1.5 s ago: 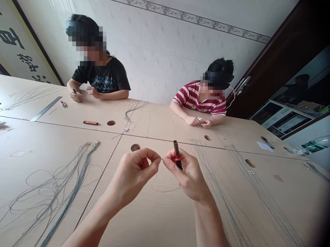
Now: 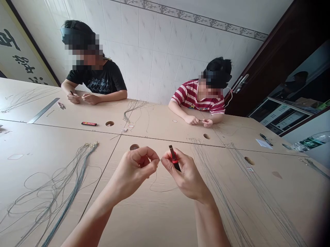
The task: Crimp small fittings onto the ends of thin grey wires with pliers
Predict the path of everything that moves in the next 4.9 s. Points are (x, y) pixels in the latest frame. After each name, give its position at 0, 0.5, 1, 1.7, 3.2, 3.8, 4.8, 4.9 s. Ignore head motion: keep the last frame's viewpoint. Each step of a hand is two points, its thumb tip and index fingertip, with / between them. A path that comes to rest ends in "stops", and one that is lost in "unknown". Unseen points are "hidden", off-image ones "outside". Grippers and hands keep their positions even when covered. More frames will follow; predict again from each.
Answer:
red and black pliers: (175, 161) (177, 158) (186, 152) (207, 149) (184, 154) (185, 162) (184, 151) (181, 154)
thin grey wire: (152, 185) (152, 184) (158, 190) (181, 199) (146, 195) (152, 171) (161, 181) (153, 222)
left hand: (155, 162)/(156, 167) (154, 153)/(157, 156) (167, 159)/(171, 169) unknown
right hand: (163, 159)/(168, 166) (165, 157)/(168, 164) (173, 149)/(176, 159) (196, 142)/(195, 150) (175, 146)/(172, 155) (173, 154)/(171, 163) (176, 144)/(174, 152) (172, 147)/(170, 156)

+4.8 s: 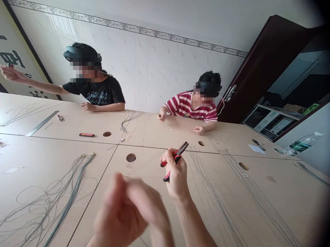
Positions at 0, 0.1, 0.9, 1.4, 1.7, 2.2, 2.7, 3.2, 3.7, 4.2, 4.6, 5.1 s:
red and black pliers: (175, 158) (172, 160) (173, 163) (175, 162) (174, 164) (174, 163) (172, 163) (170, 163) (171, 163) (177, 162) (182, 163) (176, 164)
thin grey wire: (152, 185) (144, 221) (157, 159) (160, 163) (162, 164) (163, 165) (160, 161) (157, 159) (160, 159) (168, 171) (171, 170) (157, 157)
left hand: (123, 171)/(163, 225) (75, 150)/(110, 152) (154, 148)/(162, 152) (160, 159)/(156, 179) (163, 167)/(156, 182) (164, 169)/(151, 189) (161, 163)/(157, 176) (156, 156)/(154, 168) (161, 159)/(158, 168) (172, 177)/(168, 193) (171, 178)/(173, 195) (111, 147)/(137, 148)
right hand: (168, 152)/(167, 159) (164, 154)/(163, 163) (162, 157)/(163, 166) (164, 156)/(165, 164) (163, 159)/(164, 167) (163, 158)/(165, 165) (162, 157)/(164, 163) (160, 158)/(163, 164) (162, 158)/(163, 164) (167, 157)/(168, 162) (172, 156)/(173, 164) (166, 158)/(168, 165)

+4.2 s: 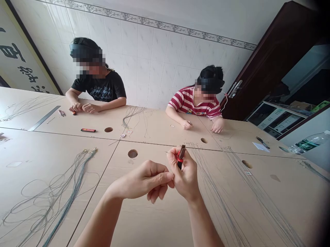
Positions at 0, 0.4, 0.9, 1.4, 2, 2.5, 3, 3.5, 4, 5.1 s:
red and black pliers: (180, 160) (186, 160) (179, 161) (175, 163) (175, 162) (175, 161) (178, 157) (176, 158) (182, 155) (163, 157)
thin grey wire: (171, 168) (174, 168) (160, 154) (161, 154) (152, 157) (148, 157) (148, 156) (149, 158) (147, 156) (142, 154)
left hand: (175, 175)/(171, 191) (174, 176)/(175, 193) (111, 143)/(139, 145) (160, 147)/(168, 151) (155, 158)/(159, 164) (158, 157)/(156, 166) (158, 154)/(157, 161) (161, 156)/(160, 164) (158, 155)/(157, 161) (152, 152)/(152, 159)
right hand: (170, 154)/(171, 160) (175, 153)/(176, 161) (169, 155)/(170, 162) (165, 156)/(165, 162) (163, 156)/(168, 164) (164, 157)/(166, 163) (167, 154)/(167, 149) (167, 154)/(169, 159) (171, 149)/(171, 152) (164, 169)/(159, 157)

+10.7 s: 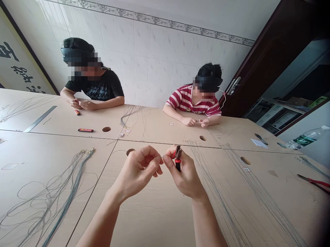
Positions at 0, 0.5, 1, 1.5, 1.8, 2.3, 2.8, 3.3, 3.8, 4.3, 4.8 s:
red and black pliers: (178, 161) (176, 161) (175, 161) (177, 161) (176, 161) (179, 154) (178, 157) (170, 157) (171, 158) (169, 159) (168, 159)
left hand: (157, 160)/(160, 165) (156, 159)/(156, 164) (156, 159)/(156, 164) (160, 156)/(160, 162) (160, 154)/(160, 161) (158, 154)/(158, 161) (161, 159)/(161, 165) (154, 153)/(156, 157) stops
right hand: (165, 156)/(169, 164) (163, 156)/(166, 163) (163, 157)/(164, 162) (164, 155)/(167, 161) (165, 156)/(168, 163) (168, 154)/(167, 155) (167, 155)/(169, 162) (170, 162)/(166, 161) (170, 165)/(166, 162) (169, 165)/(166, 164) (166, 164)/(162, 164)

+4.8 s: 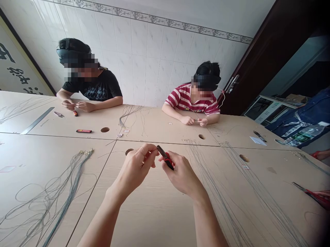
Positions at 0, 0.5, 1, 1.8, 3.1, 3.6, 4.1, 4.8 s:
red and black pliers: (166, 158) (166, 157) (168, 155) (167, 154) (166, 153) (166, 154) (175, 157) (176, 157)
left hand: (153, 153)/(156, 156) (154, 152)/(156, 155) (157, 153)/(156, 156) (157, 153)/(143, 167) (158, 152)/(158, 151) (154, 148)/(155, 153) (160, 152)/(158, 158) (157, 152)/(156, 158)
right hand: (164, 163)/(160, 164) (163, 163)/(159, 164) (164, 160)/(160, 160) (162, 159)/(159, 160) (162, 159)/(160, 161) (161, 158)/(158, 158) (164, 152)/(167, 158) (165, 153)/(168, 160)

